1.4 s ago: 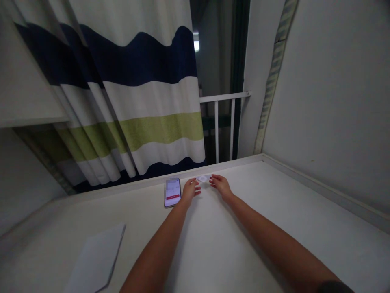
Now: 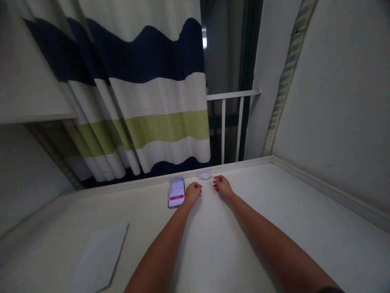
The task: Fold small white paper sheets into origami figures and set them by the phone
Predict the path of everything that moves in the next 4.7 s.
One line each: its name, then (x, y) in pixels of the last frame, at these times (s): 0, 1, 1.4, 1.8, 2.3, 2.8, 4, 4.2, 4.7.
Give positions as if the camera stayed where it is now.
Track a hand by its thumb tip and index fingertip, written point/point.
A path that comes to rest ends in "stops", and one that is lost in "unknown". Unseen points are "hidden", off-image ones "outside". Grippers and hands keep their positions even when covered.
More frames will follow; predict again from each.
white paper sheet: (101, 256) (101, 256) (101, 256) (102, 251) (107, 248) (107, 246) (95, 255) (97, 256) (143, 216)
left hand: (199, 188)/(202, 187) (158, 240)/(166, 236) (134, 237)/(141, 228) (117, 247)/(113, 246) (107, 244)/(108, 247) (107, 246)/(108, 246) (96, 252)/(104, 243) (99, 253)/(105, 246) (115, 226)/(120, 214)
right hand: (215, 182)/(214, 178) (191, 234)/(189, 235) (191, 233)/(188, 234) (192, 233)/(188, 233) (191, 234)/(188, 234) (191, 234)/(188, 234) (192, 233)/(189, 233) (193, 234)/(189, 233) (187, 234)/(186, 231)

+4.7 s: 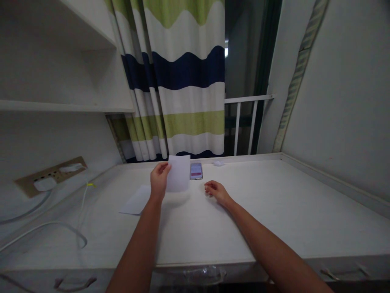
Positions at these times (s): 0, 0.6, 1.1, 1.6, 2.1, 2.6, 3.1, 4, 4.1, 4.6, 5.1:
white paper sheet: (178, 173) (201, 182) (202, 184) (201, 188) (200, 191) (200, 197) (202, 187) stops
left hand: (170, 165)/(170, 164) (192, 181)/(191, 178) (194, 185)/(192, 187) (194, 185)/(194, 183) (192, 186)/(195, 186) (199, 189)/(194, 176) (201, 190)/(200, 191) stops
right hand: (206, 186)/(205, 186) (206, 185)/(209, 187) (208, 184)/(210, 187) (209, 186)/(207, 183) (210, 184)/(206, 185) (202, 197)/(202, 193) (205, 188)/(205, 187) stops

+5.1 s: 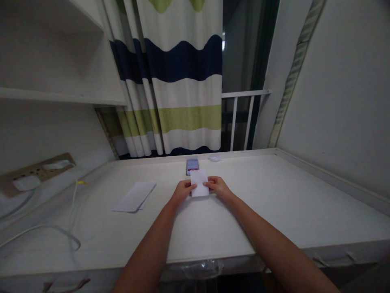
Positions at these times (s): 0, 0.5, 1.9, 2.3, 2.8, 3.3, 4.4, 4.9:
right hand: (202, 184)/(205, 183) (203, 183)/(205, 184) (204, 182)/(207, 182) (204, 181)/(207, 182) (206, 179)/(208, 179) (207, 177)/(209, 176) (209, 175)/(210, 175) (205, 180)/(207, 180)

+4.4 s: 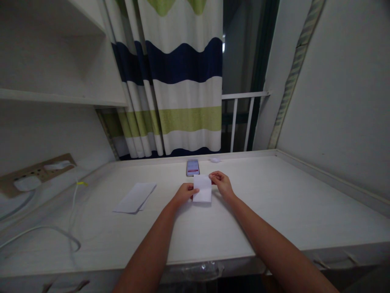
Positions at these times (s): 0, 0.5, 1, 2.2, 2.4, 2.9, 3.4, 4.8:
white paper sheet: (202, 188) (201, 185) (199, 184) (195, 179) (194, 179) (199, 184) stops
left hand: (201, 191)/(200, 192) (200, 188)/(199, 188) (197, 186)/(197, 185) (194, 181)/(194, 182) (193, 181)/(193, 181) (198, 186)/(197, 186) (197, 184)/(198, 182) (199, 187)/(197, 178)
right hand: (209, 176)/(210, 176) (205, 181)/(207, 181) (203, 184)/(206, 186) (202, 187)/(205, 186) (202, 187)/(205, 185) (204, 183)/(206, 182) (204, 184)/(205, 183) (204, 182)/(203, 180)

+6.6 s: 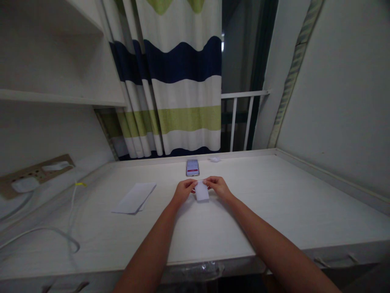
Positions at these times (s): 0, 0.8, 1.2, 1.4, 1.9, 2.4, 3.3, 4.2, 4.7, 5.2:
left hand: (199, 183)/(199, 184) (200, 184)/(199, 186) (200, 184)/(199, 188) (201, 185)/(198, 191) (202, 187)/(198, 193) (202, 188)/(198, 193) (200, 186)/(199, 191) (202, 187)/(200, 186) (204, 189)/(200, 186) (198, 186)/(199, 178)

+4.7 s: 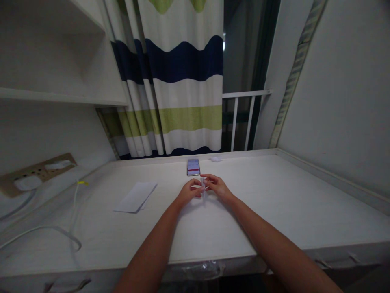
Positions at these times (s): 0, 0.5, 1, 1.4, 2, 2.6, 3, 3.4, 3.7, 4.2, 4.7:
white paper sheet: (203, 186) (200, 186) (201, 188) (201, 187) (200, 188) (201, 188) (201, 189) (199, 190) (197, 190) (195, 191) (193, 191)
left hand: (205, 189)/(201, 186) (199, 185)/(199, 177) (200, 188)/(196, 183) (198, 186)/(195, 177) (199, 184)/(197, 177) (200, 184)/(199, 181) (199, 182)/(198, 181) (197, 181)/(197, 183) stops
right hand: (204, 182)/(200, 176) (206, 181)/(203, 177) (204, 185)/(204, 177) (204, 184)/(206, 180) (204, 183)/(206, 183) (204, 182)/(205, 184) (203, 183)/(204, 185) (202, 184)/(201, 183) (202, 184)/(197, 180) (202, 188)/(194, 184) (200, 190)/(193, 184)

